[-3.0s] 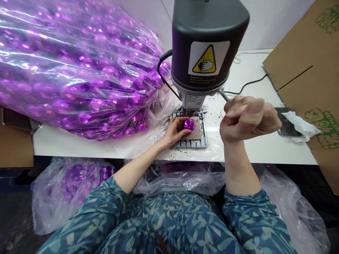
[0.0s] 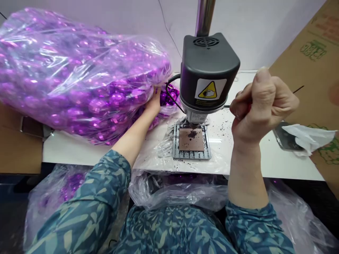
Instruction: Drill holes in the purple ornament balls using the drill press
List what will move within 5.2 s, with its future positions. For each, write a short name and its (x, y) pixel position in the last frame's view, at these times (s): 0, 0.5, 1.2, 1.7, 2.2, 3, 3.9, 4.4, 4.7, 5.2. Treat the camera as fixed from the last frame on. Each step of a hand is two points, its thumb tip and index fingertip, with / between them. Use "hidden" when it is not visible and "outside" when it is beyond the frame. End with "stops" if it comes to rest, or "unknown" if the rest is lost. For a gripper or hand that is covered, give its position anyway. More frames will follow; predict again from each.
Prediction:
drill press feed lever with red knob: (232, 107) (232, 108) (229, 110) (229, 111) (229, 111) (230, 113) (226, 115) (224, 117) (223, 119) (229, 111)
large clear bag of purple ornaments: (85, 76) (85, 82) (106, 94) stops
purple ornament ball: hidden hidden (176, 133) (179, 136) (181, 132) (189, 134) (192, 137) (192, 137) (192, 137) (174, 179)
left hand: (163, 94)/(162, 88) (170, 115)/(168, 107) (172, 128)/(173, 126) (174, 132)/(177, 129) (179, 129)/(177, 125) (188, 135)/(185, 128) (194, 143)/(190, 131) (194, 142)/(190, 131) (194, 142)/(190, 132) (181, 191)/(180, 177)
right hand: (263, 70)/(235, 101) (262, 72)/(235, 103) (262, 75)/(232, 103) (264, 78)/(234, 107) (263, 80)/(234, 108) (269, 82)/(235, 108) (261, 108)/(230, 127) (242, 128)/(223, 134) (240, 128)/(223, 138) (263, 77)/(232, 105)

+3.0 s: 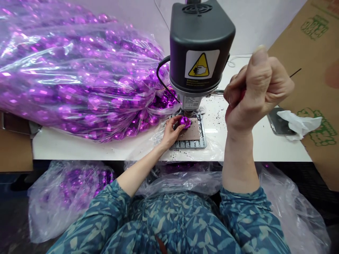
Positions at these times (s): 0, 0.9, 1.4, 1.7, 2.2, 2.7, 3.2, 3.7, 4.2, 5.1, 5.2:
drill press feed lever with red knob: (225, 92) (222, 95) (219, 100) (218, 101) (225, 90) (224, 88) (225, 89) (227, 91) (226, 91) (224, 95) (222, 96)
purple ornament ball: (185, 123) (188, 126) (188, 126) (188, 126) (171, 168) hidden hidden hidden hidden hidden hidden
purple ornament ball: hidden hidden hidden hidden hidden hidden hidden (170, 114) (181, 121) (188, 126) (187, 127)
left hand: (184, 124)/(181, 117) (190, 131)/(186, 120) (190, 131)/(186, 120) (190, 131)/(186, 121) (178, 179)/(177, 165) (172, 108)/(174, 103) (170, 114)/(175, 108) (170, 109)/(169, 107) (184, 123)/(179, 116) (190, 133)/(186, 120) (190, 133)/(186, 120)
right hand: (271, 46)/(231, 88) (259, 82)/(225, 110) (238, 109)/(218, 119) (236, 109)/(218, 123) (263, 43)/(228, 84) (271, 35)/(230, 84) (268, 44)/(230, 88) (267, 45)/(230, 89) (281, 47)/(233, 91) (258, 77)/(226, 107) (255, 83)/(224, 111)

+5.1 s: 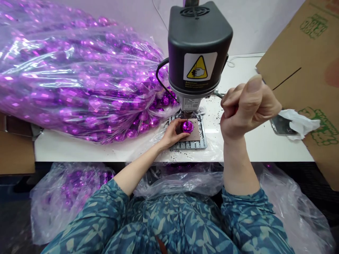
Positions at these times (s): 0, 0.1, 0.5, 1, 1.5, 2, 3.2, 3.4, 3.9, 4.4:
drill press feed lever with red knob: (222, 97) (220, 97) (219, 100) (222, 93) (223, 90) (224, 89) (224, 93) (225, 92) (222, 96) (218, 101)
purple ornament ball: (188, 127) (187, 127) (188, 127) (186, 127) (169, 168) hidden hidden hidden hidden hidden
purple ornament ball: hidden hidden hidden hidden hidden (171, 100) (185, 126) stops
left hand: (190, 134)/(186, 121) (190, 134)/(186, 121) (190, 135)/(186, 121) (189, 133)/(184, 122) (171, 132)/(172, 130) (176, 104)/(173, 98) (189, 133)/(185, 120) (190, 134)/(187, 122) (191, 134)/(187, 121) (191, 134)/(184, 122)
right hand: (256, 79)/(225, 108) (253, 85)/(223, 112) (238, 106)/(219, 120) (256, 59)/(226, 96) (265, 39)/(227, 82) (265, 42)/(229, 86) (272, 49)/(228, 90) (269, 49)/(228, 90) (253, 81)/(224, 108) (236, 105)/(218, 122)

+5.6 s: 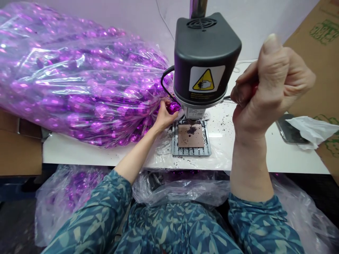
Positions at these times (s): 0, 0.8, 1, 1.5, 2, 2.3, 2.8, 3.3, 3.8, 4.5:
drill press feed lever with red knob: (232, 98) (234, 101) (234, 101) (232, 102) (227, 107) (225, 109) (230, 104) (232, 92) (231, 90) (234, 94)
purple ornament ball: (173, 108) (190, 135) (191, 135) (192, 135) (193, 134) (192, 134) (193, 134) (166, 185) hidden hidden
left hand: (178, 113)/(172, 105) (191, 138)/(188, 126) (192, 137)/(188, 126) (194, 139)/(191, 127) (194, 140)/(189, 127) (195, 139)/(189, 127) (195, 139)/(189, 127) (180, 168)/(179, 161) (184, 106)/(183, 101) (183, 133)/(181, 124)
right hand: (270, 35)/(235, 82) (274, 46)/(238, 87) (275, 47)/(239, 89) (272, 50)/(237, 90) (260, 97)/(231, 120) (248, 117)/(228, 128) (264, 63)/(233, 104) (262, 13)/(241, 64) (260, 17)/(238, 66) unknown

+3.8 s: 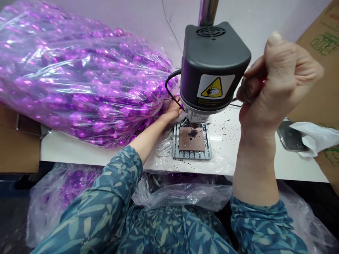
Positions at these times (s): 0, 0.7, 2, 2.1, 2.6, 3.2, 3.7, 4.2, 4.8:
drill press feed lever with red knob: (238, 98) (242, 103) (232, 115) (231, 116) (235, 114) (238, 106) (238, 108) stops
purple ornament ball: hidden (184, 132) (193, 136) (192, 136) (193, 136) hidden hidden hidden hidden
purple ornament ball: hidden hidden hidden hidden hidden hidden hidden (179, 129) (187, 132)
left hand: (187, 109)/(186, 104) (185, 136)/(183, 126) (195, 143)/(191, 131) (195, 143)/(191, 131) (195, 141)/(189, 131) (170, 130)/(175, 122) (163, 121)/(169, 117) (176, 125)/(178, 120) (188, 133)/(184, 123)

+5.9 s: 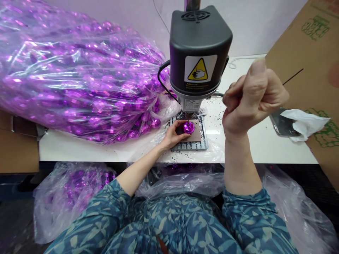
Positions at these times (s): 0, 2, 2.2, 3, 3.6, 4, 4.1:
right hand: (266, 54)/(229, 99) (266, 32)/(230, 76) (264, 36)/(230, 76) (266, 42)/(230, 81) (269, 43)/(230, 84) (252, 90)/(225, 113) (247, 100)/(224, 117)

